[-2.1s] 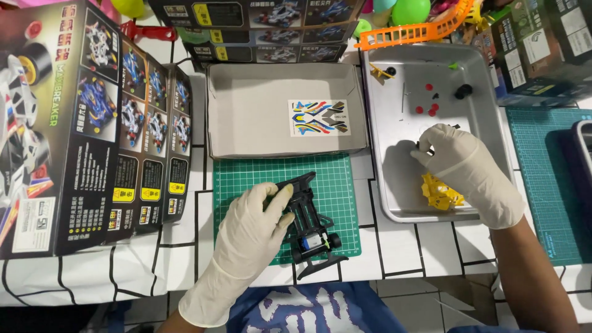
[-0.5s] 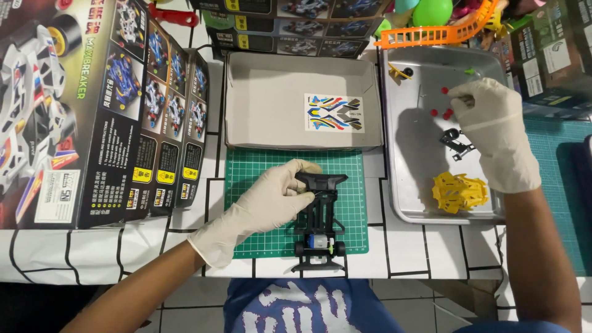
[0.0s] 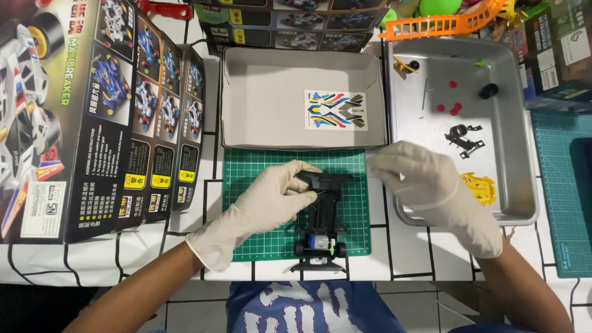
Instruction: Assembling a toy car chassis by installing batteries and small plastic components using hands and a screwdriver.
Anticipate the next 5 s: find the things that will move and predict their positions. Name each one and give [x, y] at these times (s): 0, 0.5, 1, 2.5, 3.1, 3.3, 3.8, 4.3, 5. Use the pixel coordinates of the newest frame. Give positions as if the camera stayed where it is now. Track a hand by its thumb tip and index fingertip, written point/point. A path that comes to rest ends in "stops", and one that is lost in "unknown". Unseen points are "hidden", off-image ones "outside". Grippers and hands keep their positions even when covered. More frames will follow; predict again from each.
left hand: [312, 199]/[319, 177] [311, 200]/[319, 176] [310, 198]/[320, 177] [311, 194]/[318, 172] [309, 195]/[317, 172] [308, 194]/[314, 169] [309, 194]/[315, 169] [309, 196]/[313, 154] [312, 202]/[321, 152]
right hand: [381, 170]/[374, 171] [332, 202]/[331, 200] [324, 201]/[325, 198] [349, 190]/[345, 179] [335, 196]/[334, 194] [333, 194]/[332, 194] [327, 195]/[326, 194] [329, 196]/[361, 136] [331, 207]/[346, 145]

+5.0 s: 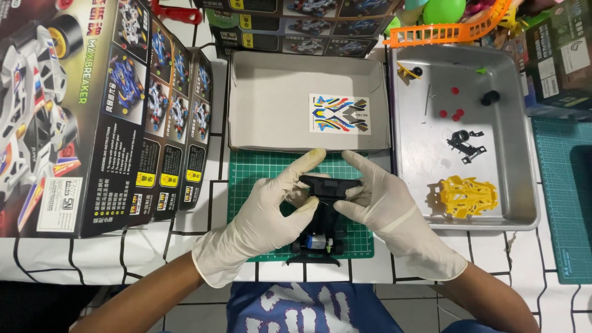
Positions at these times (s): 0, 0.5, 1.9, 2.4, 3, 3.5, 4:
black plastic gear cover: [464, 147] [464, 147] [457, 134] [425, 159] [330, 199] [328, 198] [327, 189]
left hand: [313, 202]/[322, 153] [316, 203]/[325, 156] [311, 198]/[321, 163] [311, 205]/[323, 164] [319, 208]/[331, 179] [316, 203]/[323, 193] [315, 196]/[322, 189]
right hand: [331, 207]/[347, 147] [329, 206]/[340, 162] [452, 145]/[468, 137] [425, 168]/[426, 157] [341, 208]/[345, 202] [338, 204]/[343, 207] [337, 202]/[336, 197]

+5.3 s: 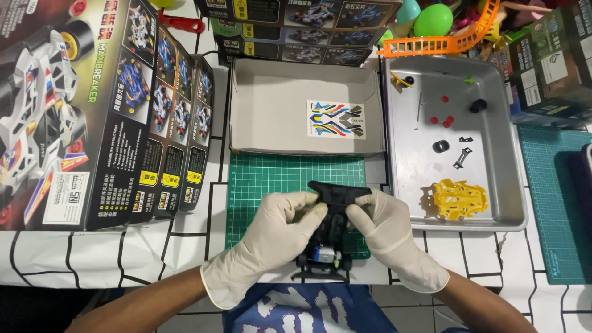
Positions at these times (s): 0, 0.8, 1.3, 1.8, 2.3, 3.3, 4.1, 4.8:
black toy car chassis: [330, 228] [337, 234] [345, 243] [312, 217] [313, 216] [302, 232] [307, 224] [312, 223]
yellow car body shell: [460, 199] [460, 199] [460, 199] [454, 197] [468, 186] stops
black plastic retaining bar: [462, 158] [462, 158] [462, 158] [462, 158] [462, 152] [361, 189] [336, 223] [337, 221]
left hand: [326, 206]/[326, 223] [327, 239]/[331, 219] [336, 228]/[324, 241] [298, 197]/[296, 175] [297, 188]/[288, 185] [278, 247]/[296, 195] [299, 242]/[294, 198] [295, 243]/[296, 197]
right hand: [351, 206]/[352, 213] [345, 233]/[340, 224] [354, 220]/[361, 232] [445, 197]/[453, 177] [466, 151]/[473, 150] [368, 206]/[359, 187] [315, 239]/[313, 207] [329, 233]/[328, 199]

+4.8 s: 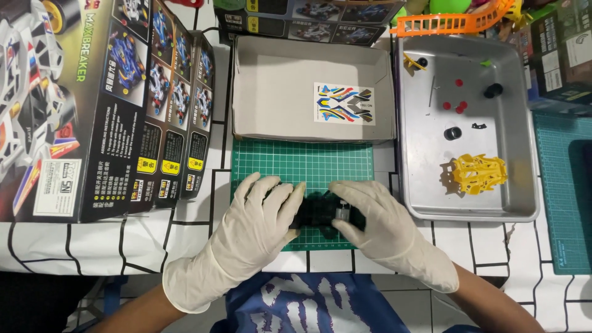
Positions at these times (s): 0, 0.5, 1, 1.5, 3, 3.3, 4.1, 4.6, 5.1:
black rubber tire: [452, 133] [452, 133] [452, 133] [479, 109] [362, 114] stops
black rubber tire: [496, 89] [496, 89] [496, 89] hidden hidden [487, 69] [410, 81] [335, 93] [328, 100]
black wheel rim: [422, 62] [422, 62] [422, 62] [422, 62] [422, 62] [422, 62] [424, 59] [341, 93] [335, 99]
left hand: [298, 231]/[300, 184] [310, 225]/[316, 192] [315, 232]/[315, 188] [320, 247]/[320, 187] [320, 242]/[318, 185] stops
right hand: [334, 222]/[334, 187] [511, 139]/[510, 125] [466, 142]/[472, 115] [473, 115]/[476, 103] [438, 71]/[427, 73] [500, 76]/[498, 82] [422, 64]/[416, 62] [335, 95]/[331, 96] [424, 67]/[419, 84]

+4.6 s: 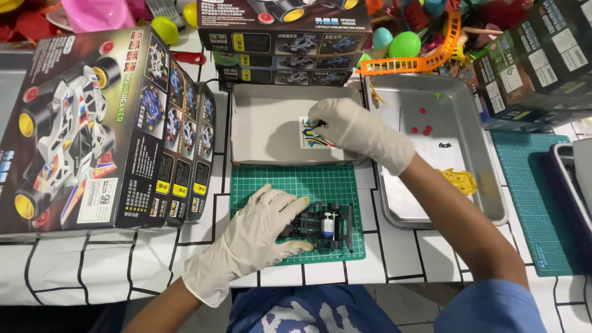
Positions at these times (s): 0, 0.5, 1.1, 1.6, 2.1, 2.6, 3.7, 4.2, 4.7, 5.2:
black rubber tire: [337, 136] [337, 136] [337, 136] [337, 136] [337, 136] [337, 136] hidden [340, 185] [333, 186] [329, 191]
black rubber tire: [315, 123] [275, 122] stops
black wheel rim: [349, 128] [349, 128] [349, 128] [349, 128] [349, 128] hidden hidden [320, 185] [324, 191] [325, 199]
black wheel rim: [321, 123] [282, 122] stops
left hand: [311, 248]/[306, 200] [311, 247]/[307, 201] [314, 239]/[312, 196] [308, 145]/[305, 135] [306, 134]/[311, 119] [314, 129]/[315, 120] [314, 196]/[317, 190] [321, 186]/[321, 169] [331, 197]/[323, 179] [332, 207]/[324, 186]
right hand: [317, 125]/[314, 126] [386, 99]/[385, 113] [403, 119]/[406, 118] [345, 137]/[340, 128] [347, 130]/[342, 124] [341, 131]/[336, 123] [312, 207]/[312, 189] [332, 198]/[339, 180] [328, 202]/[333, 180] [332, 206]/[337, 189]

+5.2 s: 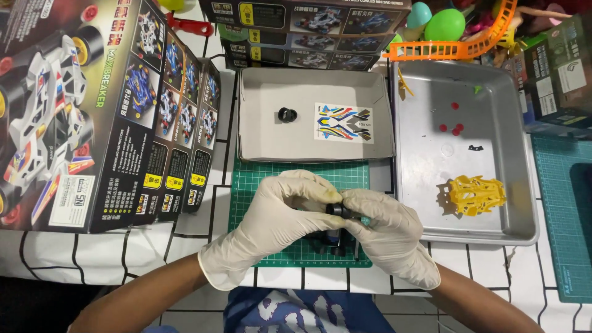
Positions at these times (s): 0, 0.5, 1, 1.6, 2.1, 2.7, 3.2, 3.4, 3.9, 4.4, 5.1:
black rubber tire: [339, 210] [347, 206] [347, 206] [346, 208] [349, 218] [349, 209] [340, 210] [342, 213] [342, 205] [340, 211] hidden
black rubber tire: [285, 114] [285, 114] [285, 114] [285, 114] [285, 114] [285, 114] [285, 114] [285, 114] [285, 114] [285, 114] [299, 111]
black wheel rim: [334, 209] [339, 208] [342, 207] [341, 209] [345, 217] [346, 209] [337, 211] [340, 214] [340, 204] [337, 209] hidden
left hand: [340, 224]/[333, 199] [351, 221]/[343, 195] [347, 219]/[338, 195] [347, 214]/[339, 193] [347, 221]/[340, 211] [348, 226]/[345, 195] [342, 219]/[339, 192] [345, 223]/[339, 202] [347, 216]/[340, 196] [343, 224]/[337, 194] [306, 123]/[306, 113]
right hand: [341, 219]/[348, 201] [342, 209]/[351, 186] [338, 213]/[348, 192] [340, 217]/[348, 192] [346, 232]/[351, 212] [334, 217]/[353, 196] [341, 219]/[344, 200] [344, 220]/[346, 205] [339, 214]/[339, 199] [346, 207]/[347, 191] [348, 117]/[345, 107]

